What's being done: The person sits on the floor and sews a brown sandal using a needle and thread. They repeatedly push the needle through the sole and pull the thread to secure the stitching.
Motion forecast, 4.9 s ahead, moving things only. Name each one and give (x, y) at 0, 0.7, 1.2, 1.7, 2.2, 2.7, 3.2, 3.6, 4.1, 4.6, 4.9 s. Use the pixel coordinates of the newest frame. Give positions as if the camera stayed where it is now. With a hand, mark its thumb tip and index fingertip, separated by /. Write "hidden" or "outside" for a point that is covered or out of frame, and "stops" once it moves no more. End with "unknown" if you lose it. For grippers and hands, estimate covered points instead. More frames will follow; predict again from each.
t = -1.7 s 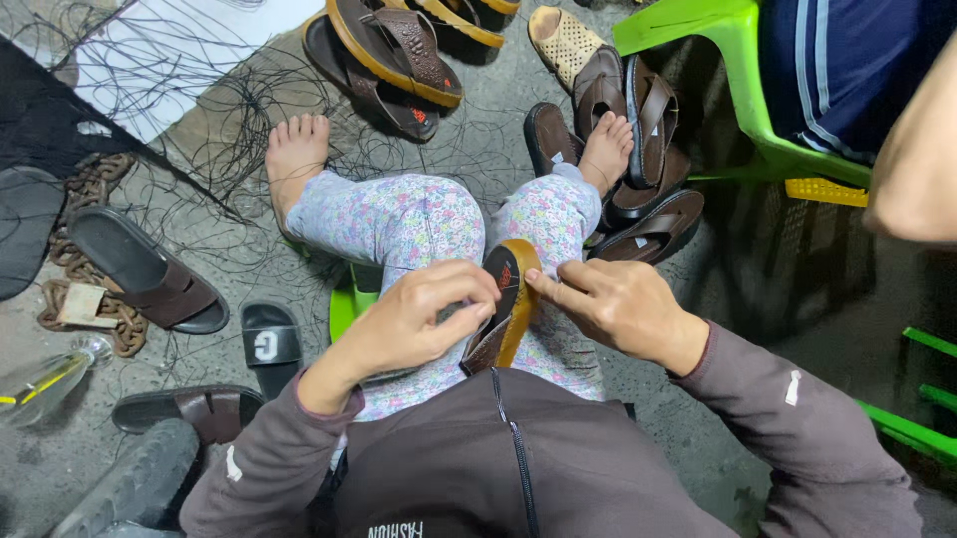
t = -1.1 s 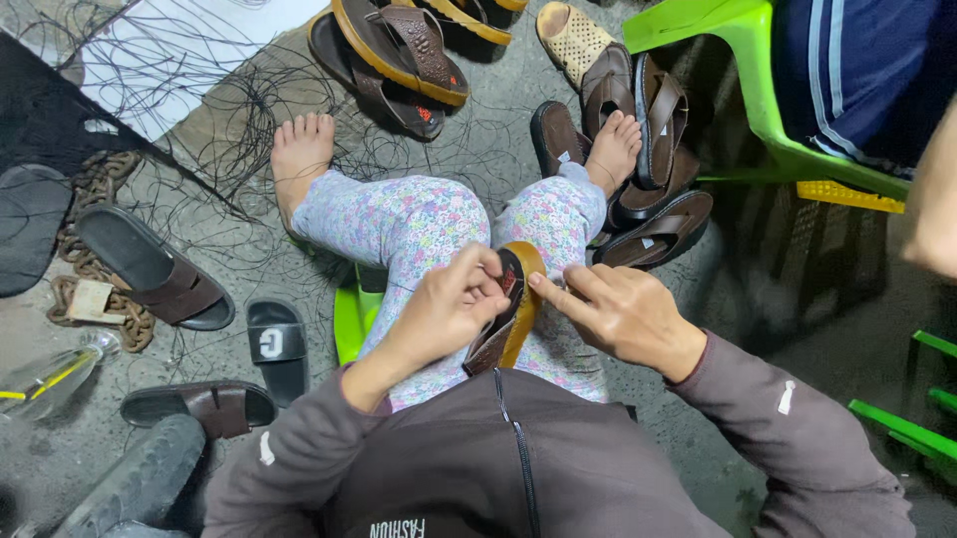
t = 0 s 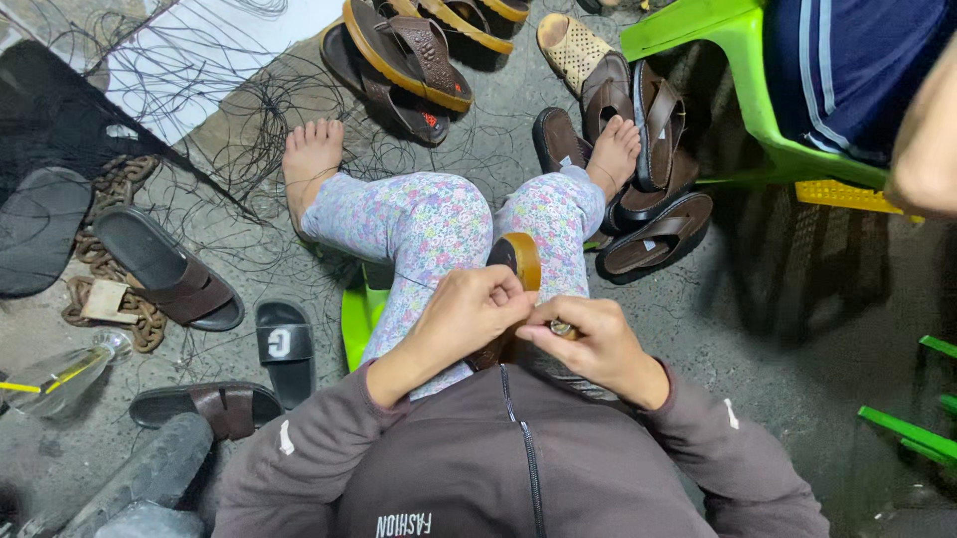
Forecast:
brown sandal with tan sole: (508, 291) (503, 303) (509, 303) (505, 303) (502, 302) (505, 302) (509, 303) (519, 311) (519, 311) (510, 319) (508, 318)
wooden-handled sewing awl: (562, 327) (651, 252) (729, 269) (586, 289) (587, 255) (583, 264) (590, 260) (605, 268) (608, 278) (566, 288) (577, 292)
black thread: (529, 306) (508, 275) (531, 260) (541, 280) (474, 268) (504, 212) (489, 208) (485, 238) (497, 246) hidden hidden
left hand: (534, 298)/(517, 307) (475, 288)/(478, 295) (496, 282)/(508, 256) (508, 282)/(515, 278) (378, 296)/(371, 297) (505, 88)/(513, 104) (463, 86)/(474, 96) (438, 140)/(460, 147) (454, 183)/(464, 183) (520, 283)/(529, 251) (543, 272)/(543, 254)
right hand: (523, 331)/(526, 326) (675, 244)/(656, 235) (753, 247)/(734, 236) (561, 307)/(554, 276) (555, 268)/(547, 266) (555, 287)/(535, 276) (557, 281)/(542, 275) (579, 289)/(567, 279) (575, 288)/(566, 279) (526, 303)/(541, 257) (536, 304)/(548, 258)

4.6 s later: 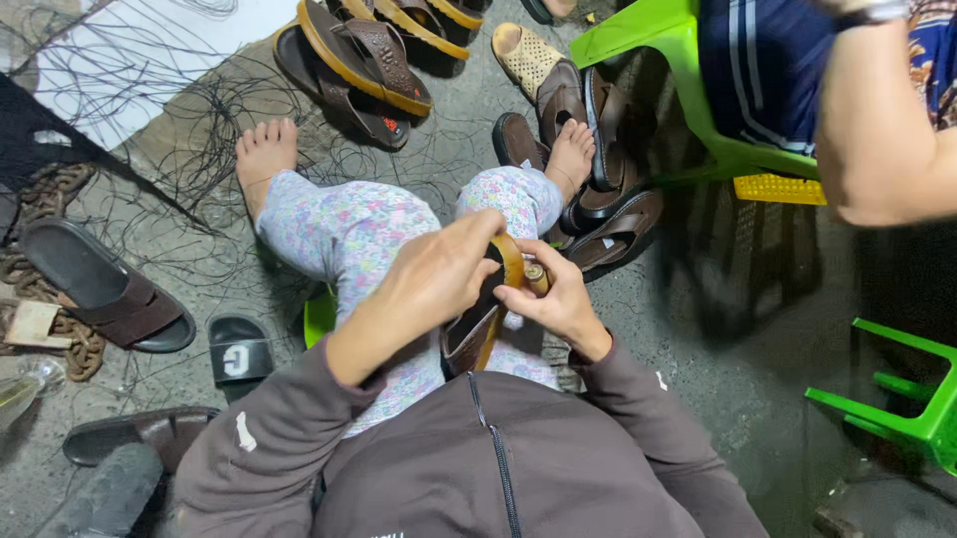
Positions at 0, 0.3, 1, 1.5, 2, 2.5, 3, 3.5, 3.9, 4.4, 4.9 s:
brown sandal with tan sole: (481, 311) (479, 311) (480, 308) (482, 307) (491, 314) (489, 302) (493, 301) (498, 301) (497, 299) (492, 295) (489, 293)
wooden-handled sewing awl: (535, 275) (546, 279) (552, 284) (586, 290) (577, 247) (555, 281) (546, 278) (553, 272) (545, 268) (538, 264) (537, 262)
black thread: hidden hidden hidden (542, 276) (519, 243) (424, 268) (491, 275) (492, 272) (494, 270) (495, 268) (523, 263)
left hand: (492, 268)/(498, 235) (512, 259)/(512, 241) (520, 257)/(514, 237) (520, 256)/(520, 232) (518, 294)/(534, 231) (302, 142)/(263, 153) (523, 297)/(504, 233) (540, 294)/(513, 238) (538, 289)/(512, 234) (495, 278)/(487, 277) (487, 262)/(509, 250)
right hand: (497, 293)/(510, 246) (506, 294)/(516, 248) (514, 301)/(520, 257) (546, 293)/(551, 287) (532, 259)/(531, 248) (563, 297)/(531, 266) (564, 289)/(528, 268) (580, 281)/(544, 269) (570, 269)/(543, 266) (550, 268)/(532, 266) (555, 273)/(524, 259)

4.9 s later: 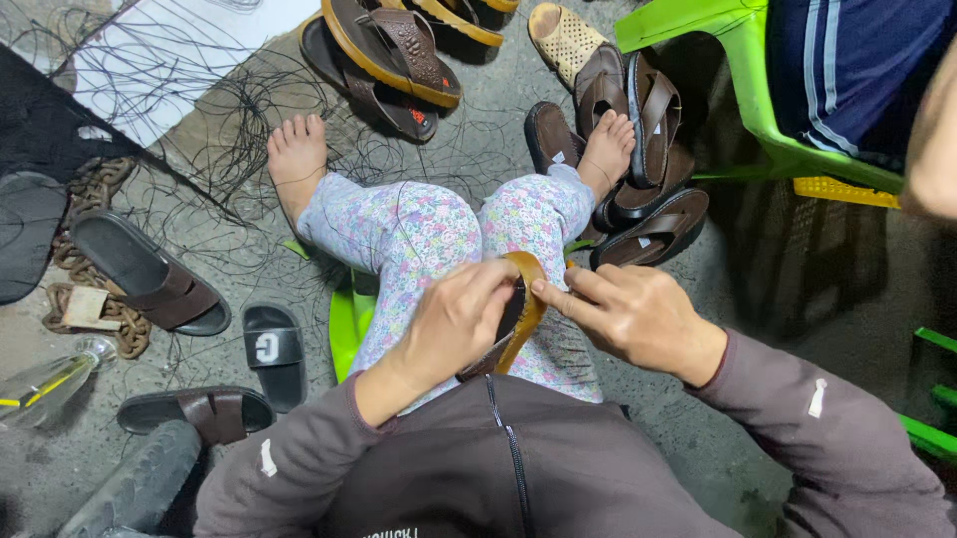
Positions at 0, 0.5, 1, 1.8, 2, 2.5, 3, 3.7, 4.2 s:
wooden-handled sewing awl: (556, 291) (624, 288) (598, 300) (554, 315) (761, 250) (548, 310) (794, 239) (575, 272) (580, 259)
black thread: (541, 291) (571, 288) (534, 292) (523, 300) (518, 287) (510, 298) (516, 272) (531, 277) (471, 261)
left hand: (503, 288)/(527, 276) (523, 280)/(520, 260) (500, 315)/(501, 312) (496, 300)/(496, 313) (465, 297)/(455, 319) (499, 312)/(491, 326) (460, 290)/(473, 275) (507, 299)/(505, 296) (382, 162)/(384, 188)
right hand: (576, 304)/(543, 286) (674, 310)/(612, 282) (552, 304)/(551, 293) (552, 318)/(543, 311) (763, 213)/(749, 213) (548, 324)/(558, 328) (823, 199)/(804, 186) (538, 286)/(536, 260) (540, 285)/(539, 286)

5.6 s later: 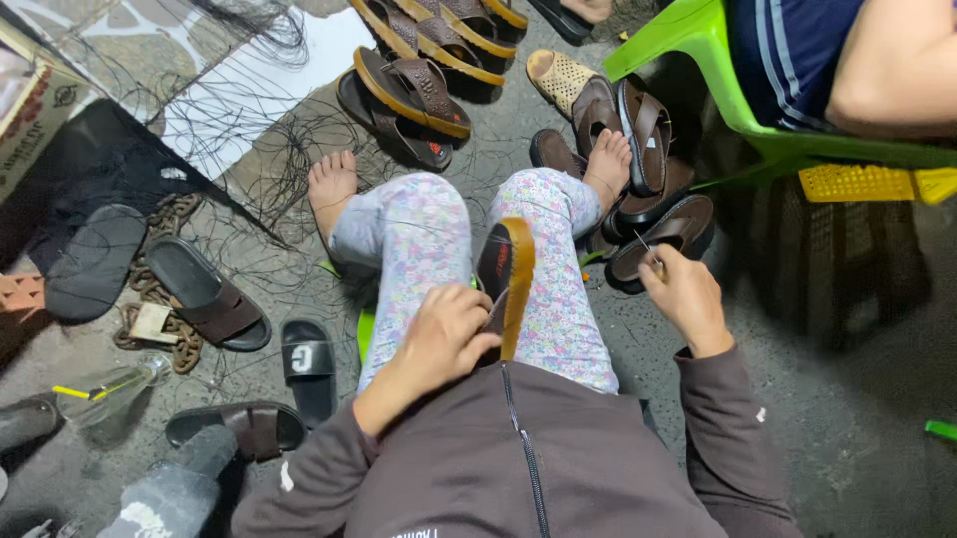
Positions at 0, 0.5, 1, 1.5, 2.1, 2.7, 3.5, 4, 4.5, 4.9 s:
brown sandal with tan sole: (502, 290) (519, 229) (513, 284) (491, 292) (502, 295) stops
wooden-handled sewing awl: (655, 262) (623, 309) (569, 203) (531, 234) (512, 207) (511, 218) (542, 300) (544, 297) (545, 297) (532, 295)
left hand: (505, 341)/(479, 331) (468, 199)/(464, 219) (485, 312)/(484, 306) (481, 319)/(480, 315) (486, 266)/(498, 258) (483, 332)/(497, 317) (515, 277)/(525, 241) (520, 275)/(528, 243) stops
right hand: (640, 274)/(648, 268) (570, 300)/(621, 253) (529, 215)/(534, 193) (499, 235)/(500, 220) (494, 217)/(497, 206) (483, 226)/(485, 212) (554, 315)/(527, 294) (562, 316)/(533, 294) (558, 311)/(532, 295) (551, 314)/(527, 295)

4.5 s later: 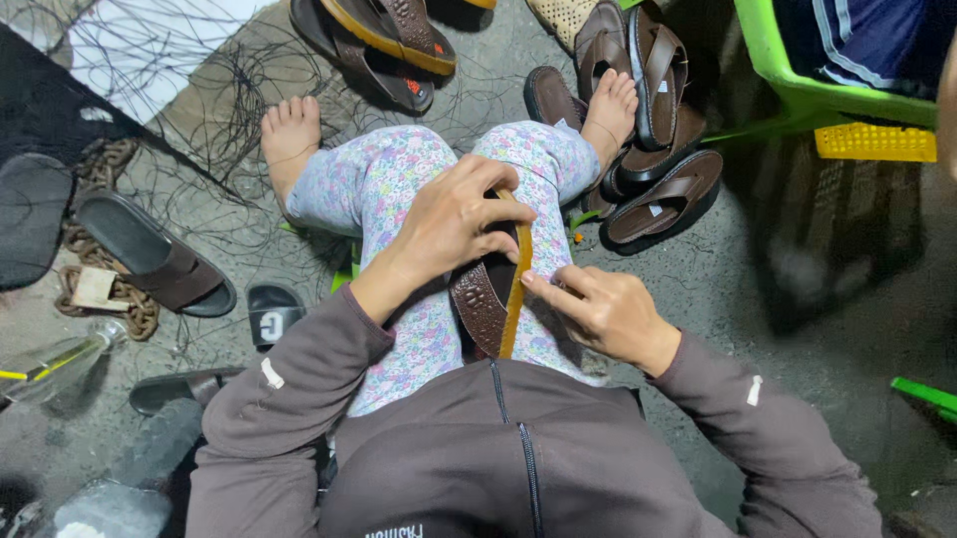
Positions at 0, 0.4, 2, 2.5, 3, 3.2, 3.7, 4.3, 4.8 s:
wooden-handled sewing awl: (544, 279) (528, 276) hidden hidden hidden (588, 306) stops
black thread: hidden hidden outside outside outside (336, 10) (479, 241) (417, 304) (560, 357)
left hand: (522, 254)/(528, 218) (522, 256)/(529, 217) outside/(223, 2) outside (283, 25)/(297, 41) (391, 57)/(404, 56) (191, 333)/(232, 299) outside (501, 339)/(514, 331)

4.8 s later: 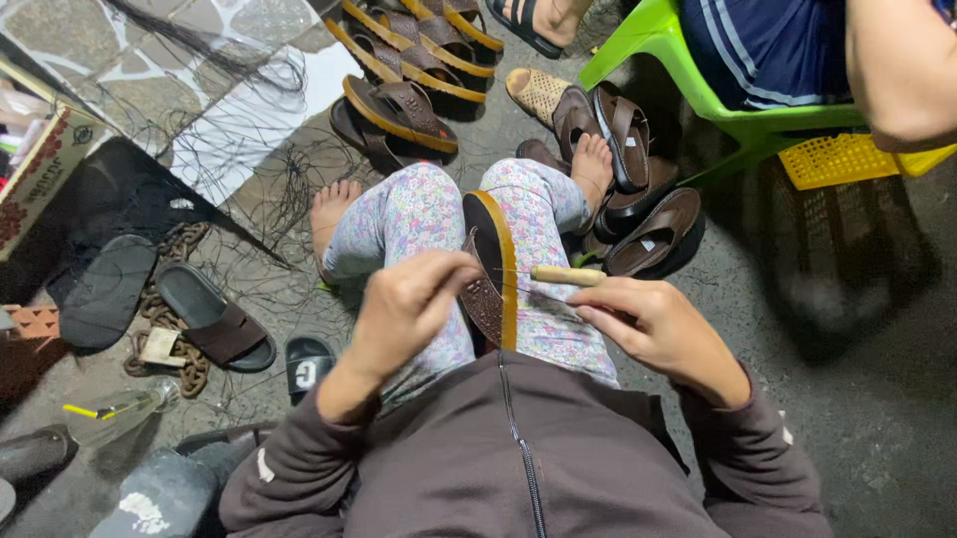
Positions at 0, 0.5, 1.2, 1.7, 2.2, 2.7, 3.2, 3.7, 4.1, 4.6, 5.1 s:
wooden-handled sewing awl: (565, 276) (565, 276) (565, 276) (565, 276) (562, 266) (559, 256) (536, 276) (602, 286) (551, 305) (544, 286) (585, 281)
black thread: (523, 290) (524, 297) (538, 288) (497, 290) (512, 282) (496, 265) (493, 282) (542, 270) (523, 268) (509, 270) (513, 271)
left hand: (472, 273)/(482, 267) (455, 306)/(457, 289) (492, 287)/(499, 299) (446, 249)/(443, 228) (506, 287)/(515, 274) (487, 272)/(493, 271) (491, 287)/(495, 285) (465, 271)/(479, 254) (442, 259)/(435, 241) (462, 264)/(467, 265) (475, 269)/(479, 267)
right hand: (582, 314)/(568, 303) (603, 311)/(594, 305) (564, 302)/(556, 295) (539, 315)/(533, 312) (518, 286)/(514, 283) (529, 275)/(521, 269) (537, 284)/(518, 274) (615, 312)/(594, 274) (544, 300)/(533, 286) (535, 290)/(527, 273) (550, 282)/(549, 277)

